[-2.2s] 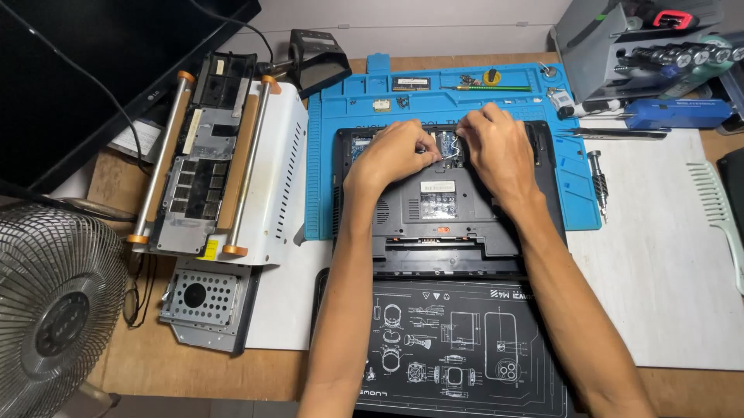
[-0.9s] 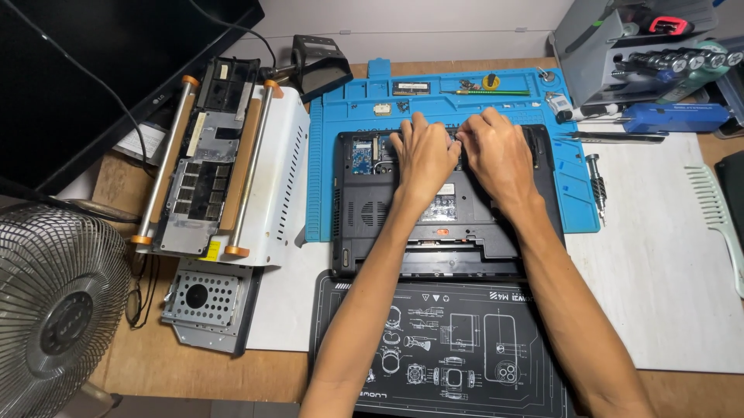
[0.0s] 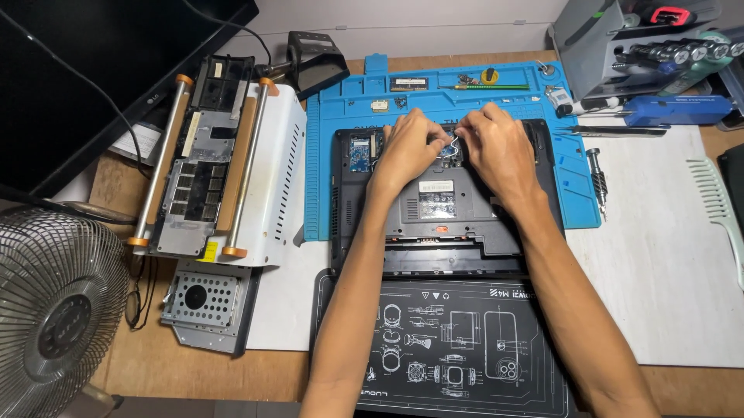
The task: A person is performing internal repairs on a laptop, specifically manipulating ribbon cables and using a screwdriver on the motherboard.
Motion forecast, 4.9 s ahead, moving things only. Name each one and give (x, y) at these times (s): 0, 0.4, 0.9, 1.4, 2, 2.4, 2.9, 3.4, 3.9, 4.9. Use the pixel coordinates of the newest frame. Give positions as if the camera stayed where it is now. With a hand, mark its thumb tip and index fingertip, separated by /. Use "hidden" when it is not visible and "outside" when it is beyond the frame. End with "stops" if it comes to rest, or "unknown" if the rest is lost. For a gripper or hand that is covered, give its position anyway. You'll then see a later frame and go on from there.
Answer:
thin black and white antenna wires: (452, 147) (451, 147) (453, 146) (453, 146) (453, 145) (453, 146) (452, 147) (446, 155) (446, 155) (440, 157)
left hand: (442, 144)/(448, 148) (434, 142)/(443, 145) (436, 143)/(444, 145) (437, 145)/(443, 146) (438, 146)/(443, 147) (437, 147)/(443, 147) (436, 149)/(442, 145) (418, 148)/(426, 139) (419, 149)/(425, 140) (413, 145)/(420, 132)
right hand: (462, 130)/(463, 133) (460, 132)/(460, 132) (461, 128)/(459, 128) (462, 128)/(457, 129) (460, 127)/(457, 128) (459, 128)/(456, 128) (455, 129)/(454, 129) (448, 133)/(447, 128) (445, 135)/(442, 129) (438, 143)/(428, 130)

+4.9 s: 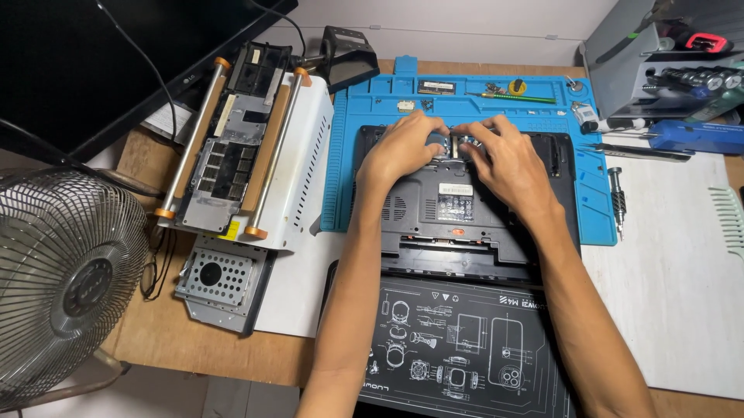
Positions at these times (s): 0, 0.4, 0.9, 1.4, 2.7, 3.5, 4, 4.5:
small white-labelled wireless card: (406, 106) (406, 106) (406, 106) (406, 106) (398, 96) (470, 125) (471, 121) (463, 118)
left hand: (438, 147)/(446, 136) (432, 146)/(438, 128) (399, 132)/(406, 115) (385, 134)/(389, 119) (387, 136)/(387, 117) (425, 134)/(431, 114) (463, 125)/(466, 123) (459, 113)/(460, 111)
right hand: (463, 147)/(456, 133) (450, 155)/(444, 139) (461, 150)/(459, 136) (424, 121)/(423, 117) (397, 101)/(399, 92) (471, 135)/(471, 111) (468, 125)/(471, 106) (467, 137)/(473, 105)

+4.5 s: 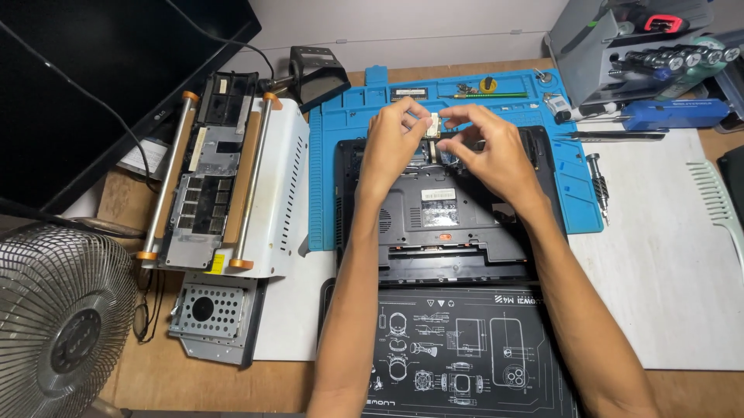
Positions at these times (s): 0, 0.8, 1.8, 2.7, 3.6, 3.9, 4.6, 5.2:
small white-labelled wireless card: (432, 124) (464, 112) (456, 139) (448, 155) (440, 164) (438, 163) (440, 157) (420, 148)
left hand: (428, 120)/(429, 118) (435, 125)/(437, 127) (443, 141)/(442, 147) (444, 143)/(447, 142) (444, 142)/(447, 143) (443, 142)/(448, 142) (438, 148)/(450, 139) (414, 138)/(432, 125)
right hand: (439, 143)/(439, 112) (465, 127)/(473, 109) (462, 154)/(462, 143) (456, 169)/(456, 151) (443, 175)/(447, 160) (443, 174)/(443, 157) (449, 170)/(447, 152) (449, 159)/(438, 131)

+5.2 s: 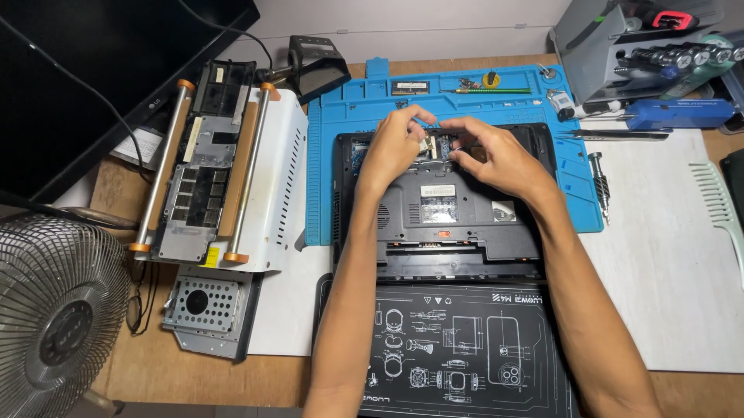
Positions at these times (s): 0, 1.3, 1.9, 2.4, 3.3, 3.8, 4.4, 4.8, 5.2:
small white-labelled wireless card: (422, 144) (441, 143) (443, 144) (440, 144) (446, 144) stops
left hand: (416, 134)/(434, 121) (429, 132)/(447, 122) (434, 132)/(450, 120) (431, 133)/(450, 118) (423, 128)/(442, 117) (428, 132)/(442, 122) (433, 135)/(444, 126) (435, 138)/(444, 129) (437, 142)/(444, 133)
right hand: (452, 156)/(440, 127) (452, 154)/(449, 131) (452, 154)/(444, 129) (451, 153)/(448, 133) (455, 157)/(461, 136) (459, 156)/(461, 137) (459, 155)/(460, 137) stops

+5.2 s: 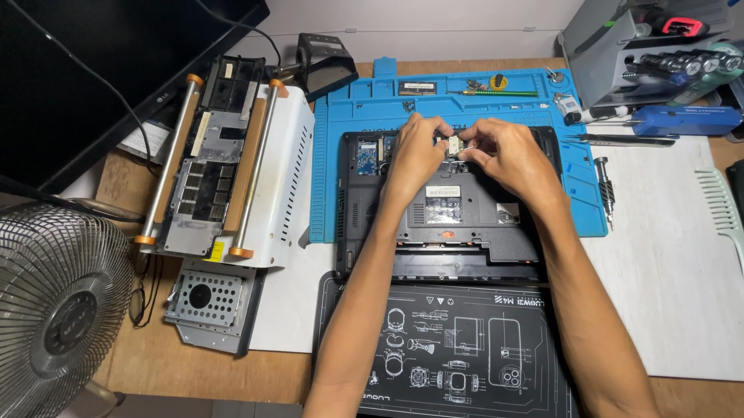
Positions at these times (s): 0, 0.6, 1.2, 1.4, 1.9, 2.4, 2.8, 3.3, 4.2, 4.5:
right hand: (462, 157)/(461, 140) (463, 158)/(459, 138) (463, 154)/(464, 141) (468, 141)/(467, 139) (472, 140)/(475, 143) (480, 140)/(476, 139) (486, 149)/(474, 142) (474, 141)/(472, 134) (468, 141)/(467, 137) (475, 143)/(469, 130)

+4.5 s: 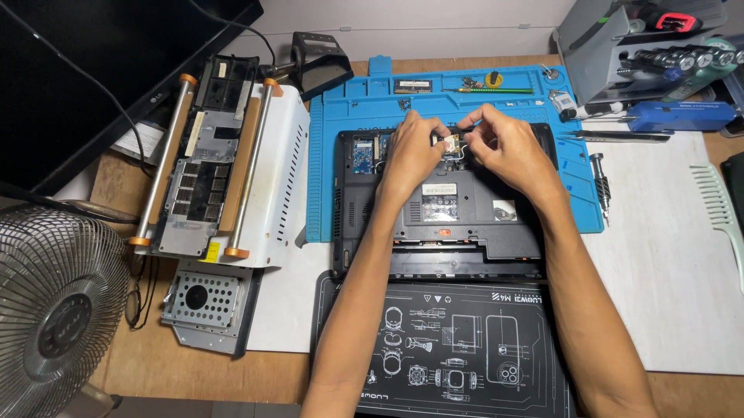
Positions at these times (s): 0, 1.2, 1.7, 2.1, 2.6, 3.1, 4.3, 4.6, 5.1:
left hand: (444, 145)/(447, 136) (454, 147)/(446, 137) (457, 153)/(447, 138) (462, 157)/(447, 138) (462, 157)/(447, 138) (461, 159)/(448, 138) (449, 154)/(450, 136) (446, 159)/(449, 139) (440, 160)/(454, 143)
right hand: (470, 140)/(465, 128) (460, 150)/(454, 132) (459, 150)/(457, 140) (465, 134)/(464, 136) (477, 129)/(471, 124) (468, 138)/(460, 130) stops

